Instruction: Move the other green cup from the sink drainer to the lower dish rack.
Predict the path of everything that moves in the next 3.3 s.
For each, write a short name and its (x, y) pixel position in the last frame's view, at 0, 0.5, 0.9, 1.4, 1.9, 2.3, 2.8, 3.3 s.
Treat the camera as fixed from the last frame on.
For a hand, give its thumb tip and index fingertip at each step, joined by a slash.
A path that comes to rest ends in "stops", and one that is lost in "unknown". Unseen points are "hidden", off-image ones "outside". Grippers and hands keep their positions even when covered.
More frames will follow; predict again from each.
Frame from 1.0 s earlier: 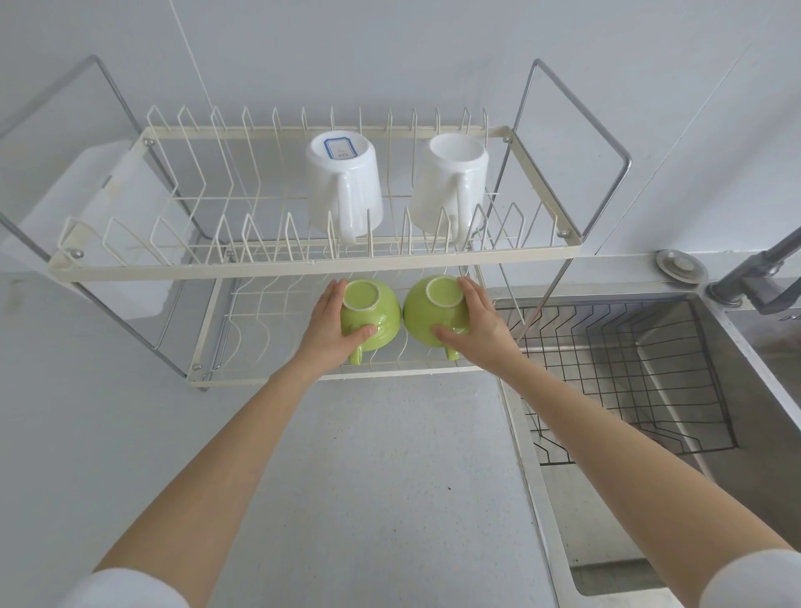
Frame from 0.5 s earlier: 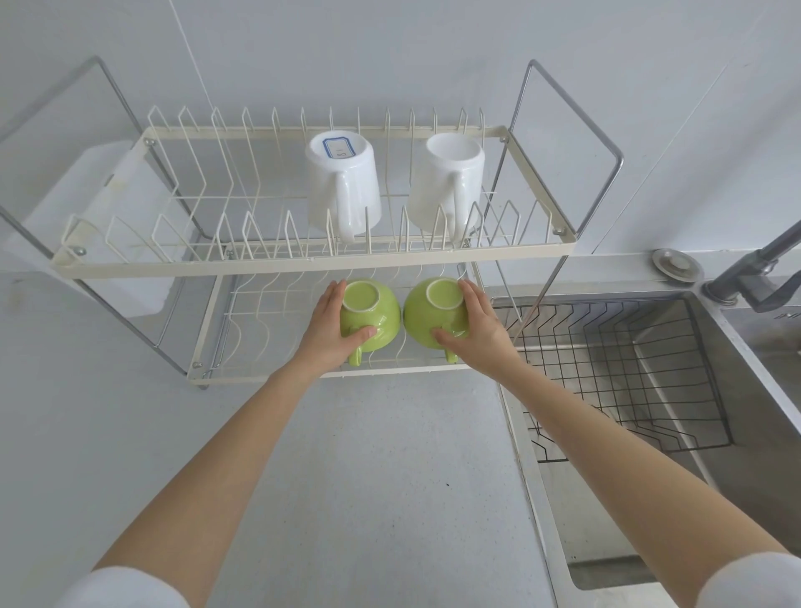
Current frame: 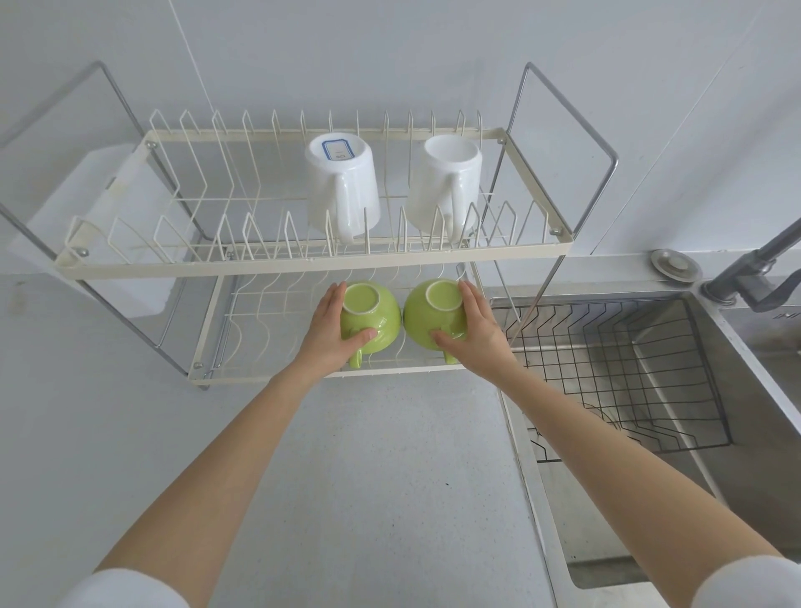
white mug with blue label: (343, 187) (343, 187) (343, 187) (343, 187) (343, 187) (345, 188) (390, 189) (395, 187)
plain white mug: (444, 187) (444, 187) (444, 187) (444, 187) (444, 187) (445, 185) (457, 189) (461, 188)
left hand: (374, 328)/(343, 279) (365, 327)/(344, 283) (363, 348)/(343, 293) (369, 286)/(351, 211) (334, 144)/(321, 86) (362, 165)/(337, 113) (402, 178)/(387, 128) (412, 176)/(395, 121)
right hand: (432, 330)/(460, 277) (435, 334)/(456, 276) (432, 358)/(445, 281) (436, 307)/(433, 194) (454, 144)/(453, 61) (426, 175)/(430, 117) (442, 182)/(447, 130) (450, 181)/(455, 129)

